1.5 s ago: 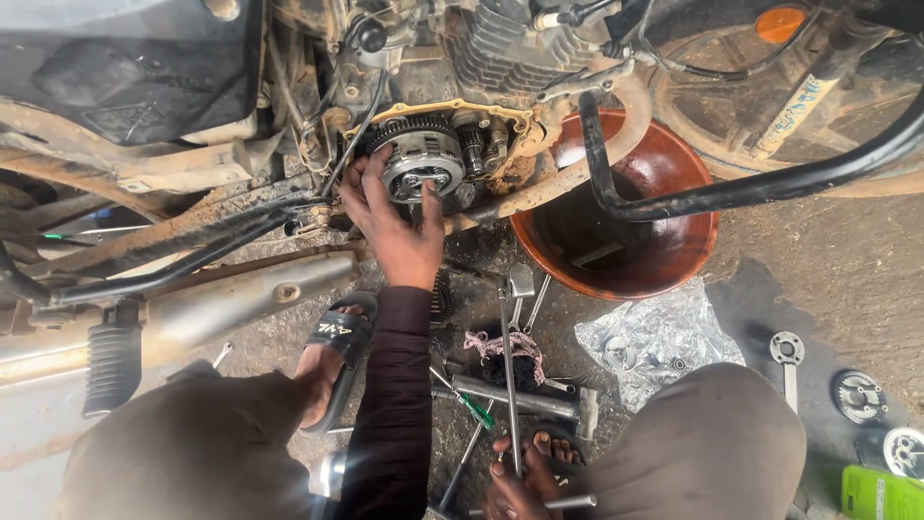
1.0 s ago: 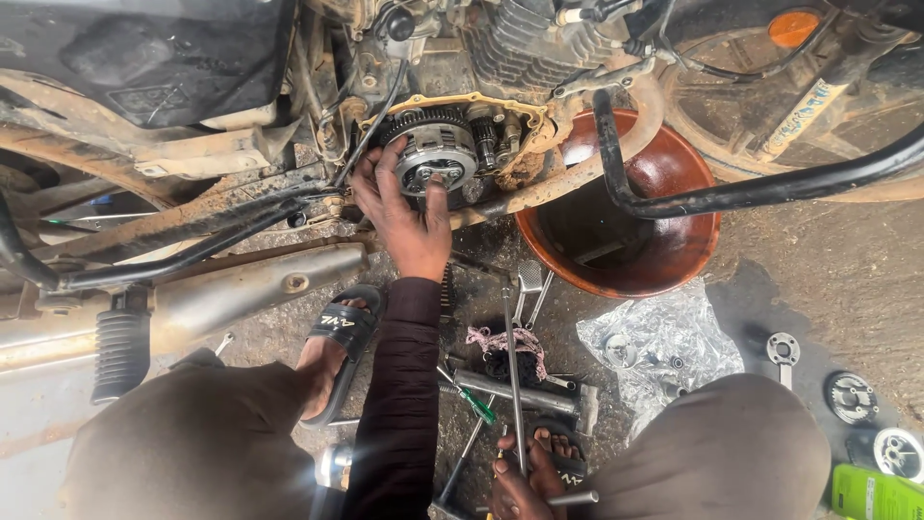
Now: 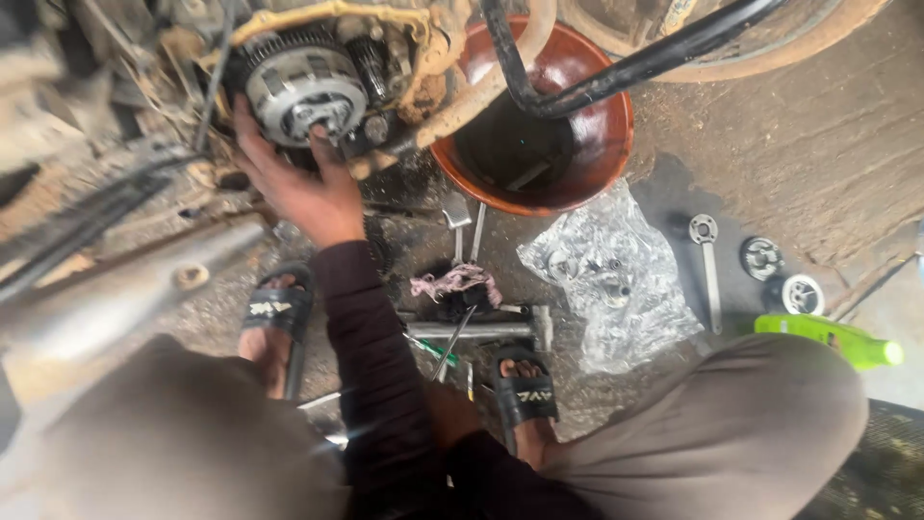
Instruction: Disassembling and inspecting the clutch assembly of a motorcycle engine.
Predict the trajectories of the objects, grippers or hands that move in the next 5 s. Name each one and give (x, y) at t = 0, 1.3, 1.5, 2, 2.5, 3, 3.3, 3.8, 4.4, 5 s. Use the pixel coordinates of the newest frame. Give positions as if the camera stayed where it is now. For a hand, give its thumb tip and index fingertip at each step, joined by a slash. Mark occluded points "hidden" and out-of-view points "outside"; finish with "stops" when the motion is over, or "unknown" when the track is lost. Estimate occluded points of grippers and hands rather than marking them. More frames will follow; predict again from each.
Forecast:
small round ball bearing: hidden hidden hidden (329, 131) (304, 104) (298, 96) (284, 79) (282, 74) (274, 80) (276, 80)
left hand: (315, 137)/(245, 100) (304, 145)/(232, 100) (306, 133)/(230, 109) (307, 129)/(223, 100) (281, 109)/(256, 94) (302, 113)/(278, 95) (301, 119)/(279, 91) (301, 109)/(278, 92) (294, 111)/(275, 98) (294, 111)/(277, 101)
right hand: (423, 400)/(428, 395) (609, 267)/(617, 263) (616, 229)/(623, 231) (337, 156)/(344, 116) (325, 121)/(329, 103) (329, 123)/(327, 99) (311, 111)/(302, 89) (317, 105)/(316, 82) (310, 106)/(312, 91) (311, 103)/(310, 90)

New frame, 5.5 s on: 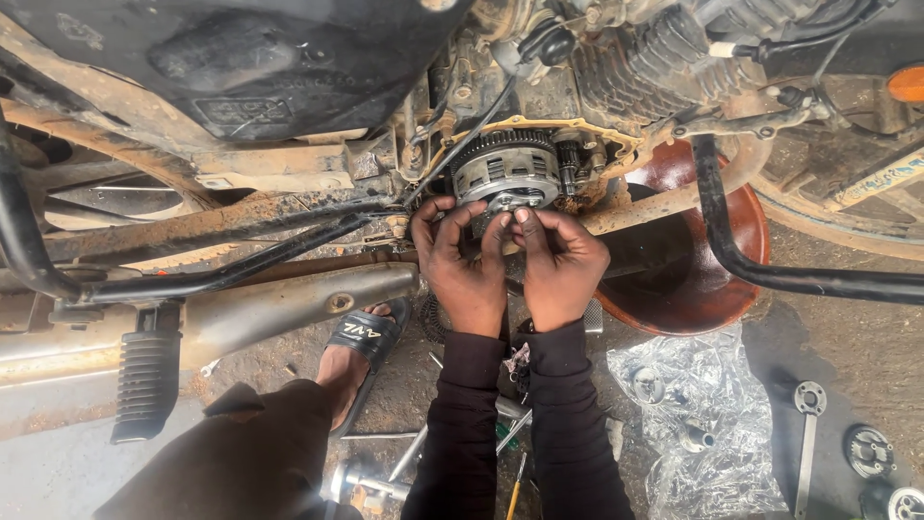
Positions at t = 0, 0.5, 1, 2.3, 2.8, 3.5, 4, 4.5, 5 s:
steel T-handle socket wrench: (514, 430) (514, 430) (510, 432) (643, 306) (594, 311) (594, 316) (595, 319) (597, 319) (606, 323)
left hand: (504, 219)/(482, 209) (505, 221)/(483, 211) (522, 223)/(477, 218) (507, 217)/(485, 212) (506, 219)/(484, 214) (504, 218)/(484, 215) (504, 218)/(483, 214) (493, 223)/(487, 213) (500, 214)/(482, 211)
right hand: (525, 216)/(523, 213) (534, 226)/(535, 228) (538, 426)/(531, 413) (658, 313)/(668, 317) (598, 324)/(605, 333) (599, 324)/(612, 333) (598, 322)/(615, 330) (595, 317)/(617, 327) (600, 317)/(624, 325)

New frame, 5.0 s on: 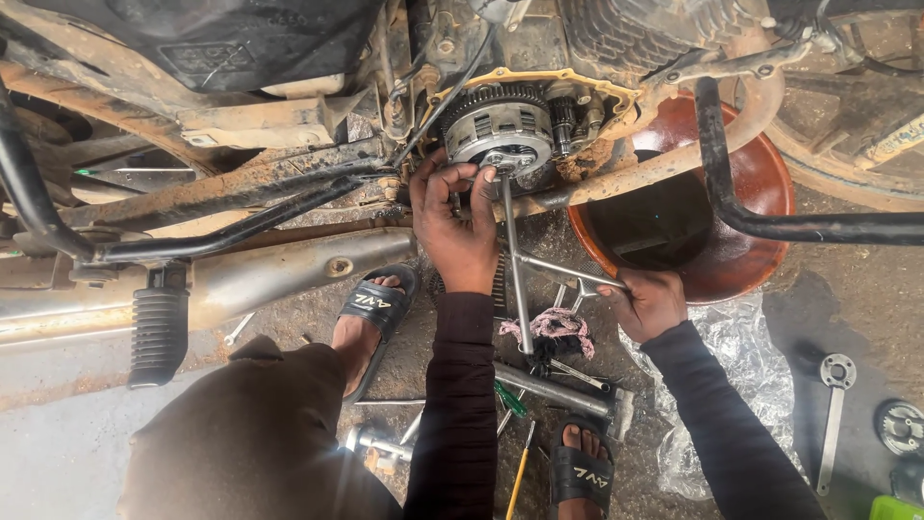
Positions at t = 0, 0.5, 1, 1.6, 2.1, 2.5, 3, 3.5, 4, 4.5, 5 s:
steel T-handle socket wrench: (592, 277) (596, 275) (642, 329) (657, 362) (665, 379) (663, 395) (693, 402) stops
left hand: (491, 174)/(473, 172) (492, 175)/(474, 174) (515, 176)/(471, 180) (510, 186)/(473, 182) (502, 178)/(474, 178) (511, 182)/(469, 176) (505, 180)/(469, 181) (509, 178)/(467, 183) (500, 186)/(471, 182) (513, 183)/(469, 184) (482, 192)/(467, 184)
right hand: (600, 287)/(626, 297) (603, 283)/(625, 299) (636, 312)/(661, 322) (642, 348)/(673, 352) (653, 370)/(684, 377) (678, 391)/(707, 408) (698, 375)/(702, 386) (658, 363)/(659, 368) (647, 367)/(650, 372) (616, 355)/(619, 357) (594, 313)/(577, 311)

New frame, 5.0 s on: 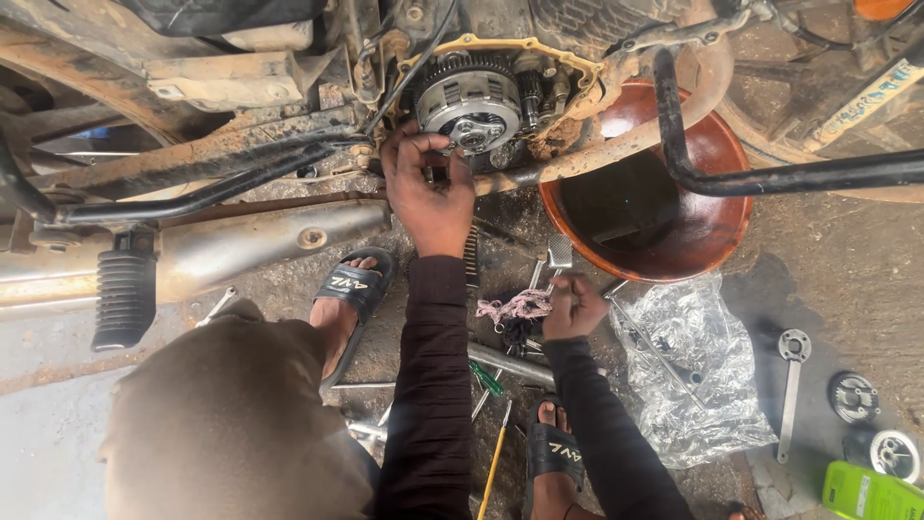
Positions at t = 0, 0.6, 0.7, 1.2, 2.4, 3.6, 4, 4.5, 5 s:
pink and black rag: (517, 312) (517, 312) (517, 312) (517, 312) (552, 312) (554, 313) (554, 313) (535, 328) (555, 314)
left hand: (454, 155)/(439, 146) (458, 147)/(441, 141) (456, 148)/(441, 140) (454, 145)/(439, 143) (458, 149)/(443, 156) (453, 154)/(440, 154) (461, 161)/(434, 144) (467, 170)/(452, 146) (475, 172)/(454, 146)
right hand: (566, 284)/(551, 283) (495, 335)/(501, 336) (499, 335)/(506, 335) (510, 335)/(517, 326) (565, 320)/(569, 314) (471, 356)/(486, 346) (481, 372)/(489, 370) (521, 307)/(534, 321) (542, 310)/(563, 318)

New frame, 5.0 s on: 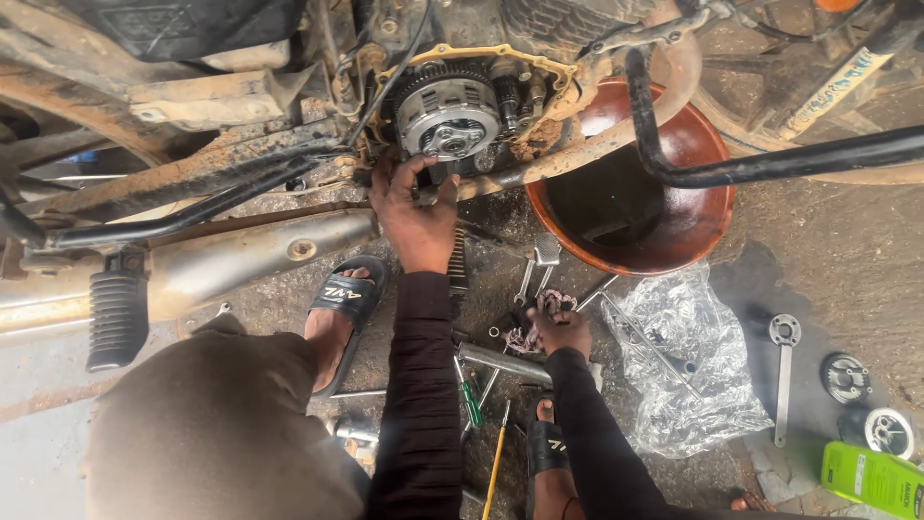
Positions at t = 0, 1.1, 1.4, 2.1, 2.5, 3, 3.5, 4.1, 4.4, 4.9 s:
pink and black rag: (543, 318) (566, 358) stops
flanged metal rotor hub: (683, 365) (683, 365) (683, 365) (689, 370) (720, 344) (594, 293) (587, 287) (582, 271) (575, 266) (575, 262)
left hand: (455, 184)/(433, 161) (435, 170)/(422, 163) (438, 170)/(423, 162) (435, 173)/(422, 162) (431, 180)/(418, 167) (422, 182)/(409, 179) (614, 316)/(609, 235) (591, 296)/(594, 232) (586, 290)/(585, 224) (599, 279)/(586, 208)
right hand: (533, 314)/(553, 320) (531, 317)/(529, 316) (622, 327)/(623, 327) (668, 359)/(679, 364) (729, 329)/(735, 343) (608, 279)/(607, 281) (601, 262)/(583, 253) (612, 236)/(586, 230) (619, 237)/(587, 225) (626, 237)/(588, 215)

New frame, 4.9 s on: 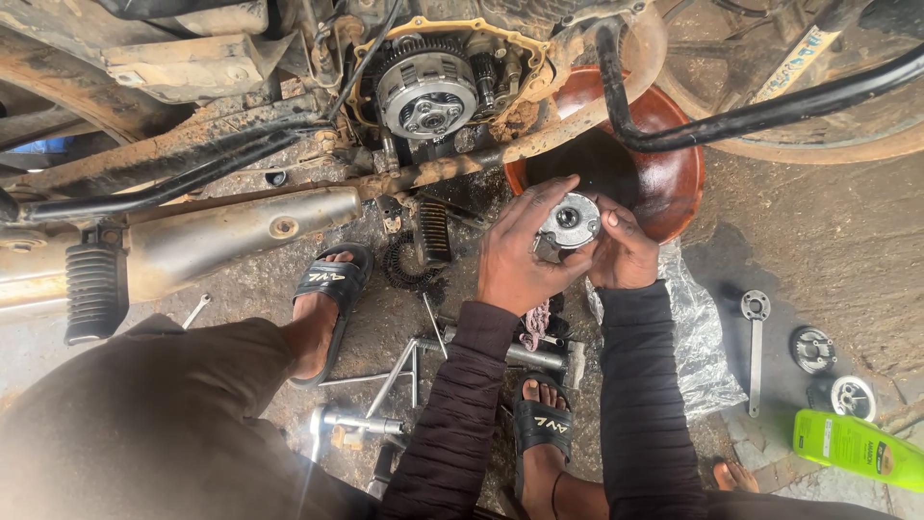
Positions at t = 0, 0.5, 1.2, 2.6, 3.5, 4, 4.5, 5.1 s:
pink and black rag: (539, 324) (539, 324) (539, 304) (526, 238) (632, 213) (567, 234) (619, 238) (521, 259)
flanged metal rotor hub: (570, 221) (589, 214) (494, 206) hidden (513, 203) (518, 219) (518, 216) (496, 177)
left hand: (590, 248)/(576, 177) (617, 242)/(582, 161) (457, 177)/(513, 164) (444, 190)/(540, 156) (425, 195)/(522, 142) (470, 196)/(555, 174) (450, 186)/(546, 179) (440, 180)/(488, 147)
right hand: (613, 211)/(576, 193) (629, 204)/(598, 174) (528, 322)/(550, 309) (517, 227)/(540, 193) (631, 187)/(636, 157) (563, 202)/(548, 195) (600, 228)/(598, 199) (532, 246)/(528, 226)

